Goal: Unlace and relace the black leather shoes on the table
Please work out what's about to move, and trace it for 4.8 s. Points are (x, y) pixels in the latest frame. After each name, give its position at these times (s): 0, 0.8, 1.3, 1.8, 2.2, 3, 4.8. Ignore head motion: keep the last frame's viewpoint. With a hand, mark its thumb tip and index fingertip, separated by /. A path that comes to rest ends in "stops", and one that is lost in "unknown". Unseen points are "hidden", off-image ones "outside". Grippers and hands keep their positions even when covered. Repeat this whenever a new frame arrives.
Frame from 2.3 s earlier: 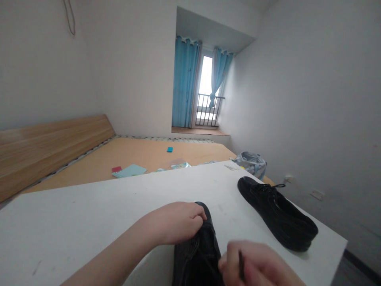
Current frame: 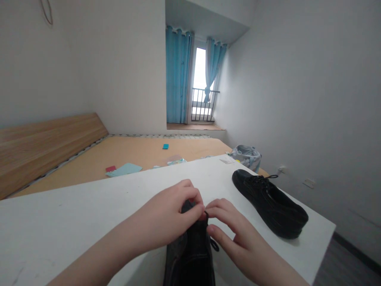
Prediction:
black leather shoe: (190, 249) (186, 247) (186, 245) (185, 245) (184, 245) (186, 246) (182, 244)
left hand: (205, 206)/(201, 219) (184, 192)/(180, 203) (175, 215)/(165, 224) (173, 223)/(165, 235) (176, 227)/(173, 240) (196, 192)/(198, 193) unknown
right hand: (207, 225)/(203, 228) (185, 203)/(185, 212) (184, 215)/(188, 225) (190, 243)/(187, 237) (194, 246)/(185, 243) (204, 186)/(204, 203) (214, 147)/(218, 171)

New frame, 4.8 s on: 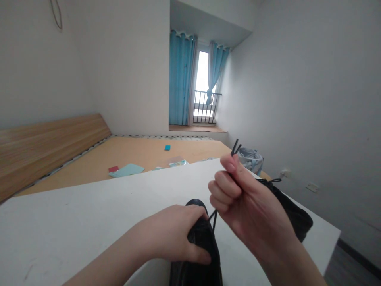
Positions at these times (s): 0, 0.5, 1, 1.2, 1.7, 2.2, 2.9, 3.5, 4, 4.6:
black leather shoe: (200, 245) (199, 253) (197, 248) (198, 249) (197, 250) (198, 250) (200, 248) (200, 249) (198, 248) (202, 254)
right hand: (226, 154)/(230, 176) (212, 155)/(209, 166) (203, 200)/(212, 214) (203, 219)/(209, 228) (198, 212)/(198, 218) (230, 202)/(230, 207) (215, 230)/(216, 235) (221, 230)/(225, 243) (228, 220)/(216, 210) (212, 224)/(209, 250)

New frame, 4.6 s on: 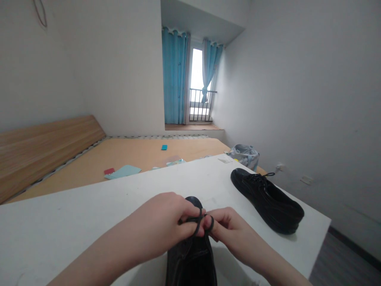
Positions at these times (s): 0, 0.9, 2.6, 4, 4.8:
left hand: (199, 225)/(198, 240) (191, 228)/(189, 236) (177, 221)/(175, 221) (193, 225)/(188, 234) (183, 243)/(180, 240)

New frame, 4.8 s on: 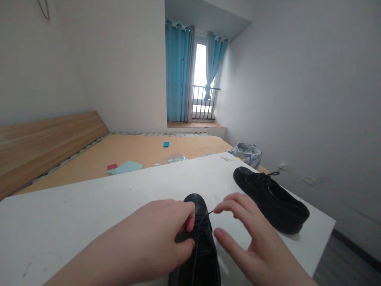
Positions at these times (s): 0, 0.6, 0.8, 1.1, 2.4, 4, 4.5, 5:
black leather shoe: (198, 245) (196, 248) (198, 246) (201, 246) (213, 230) (221, 182) stops
black leather shoe: (272, 199) (272, 199) (272, 199) (272, 199) (272, 199) hidden (170, 270) (158, 253)
left hand: (191, 240)/(187, 236) (207, 223)/(202, 236) (210, 228)/(205, 247) (203, 235)/(197, 249) (195, 254)/(200, 216) (192, 232)/(197, 218) (188, 213)/(186, 214) (176, 255)/(174, 224)
right hand: (218, 224)/(215, 213) (202, 209)/(206, 223) (209, 203)/(208, 218) (209, 203)/(211, 218) (219, 251)/(228, 237) unknown

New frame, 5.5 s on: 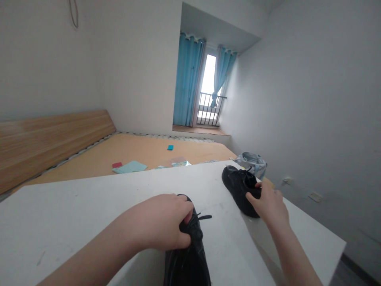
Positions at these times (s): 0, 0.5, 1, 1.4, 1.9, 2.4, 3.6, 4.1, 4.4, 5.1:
black leather shoe: (188, 249) (186, 256) (178, 246) (174, 249) (180, 246) (191, 245) (186, 241) (188, 245) (190, 243) (187, 243)
left hand: (185, 243)/(185, 229) (190, 230)/(195, 229) (197, 185)/(194, 192) (198, 207)/(196, 198) (191, 222)/(185, 233) (215, 180)/(205, 221) (177, 246)/(184, 259) (183, 223)/(189, 237) (189, 220)/(183, 229) (209, 198)/(197, 218)
right hand: (250, 191)/(255, 188) (228, 188)/(224, 188) (198, 214)/(189, 218) (187, 225)/(189, 223) (211, 186)/(204, 205) (198, 227)/(191, 224) (199, 243)/(191, 247) (231, 200)/(239, 216) (194, 216)/(195, 222) (202, 203)/(196, 225)

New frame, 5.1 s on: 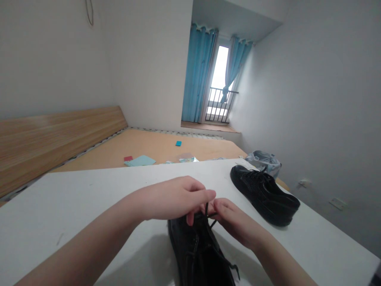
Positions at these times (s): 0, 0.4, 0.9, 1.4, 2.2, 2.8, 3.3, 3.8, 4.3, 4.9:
black leather shoe: (198, 249) (197, 251) (197, 246) (197, 248) (199, 248) (199, 249) (198, 249) (216, 256) (200, 250) (199, 250)
left hand: (220, 196)/(205, 216) (236, 205)/(231, 233) (195, 205)/(184, 218) (206, 201)/(190, 216) (208, 189)/(197, 198) (196, 206)/(192, 210) (206, 188)/(194, 202) (213, 276)/(204, 272) (209, 220)/(208, 204) (219, 206)/(206, 222)
right hand: (212, 200)/(204, 223) (223, 191)/(220, 199) (234, 182)/(229, 198) (229, 197)/(227, 226) (206, 207)/(202, 205) (224, 186)/(230, 200) (224, 183)/(220, 199) (201, 212)/(202, 217) (245, 180)/(234, 180) (242, 177)/(244, 154)

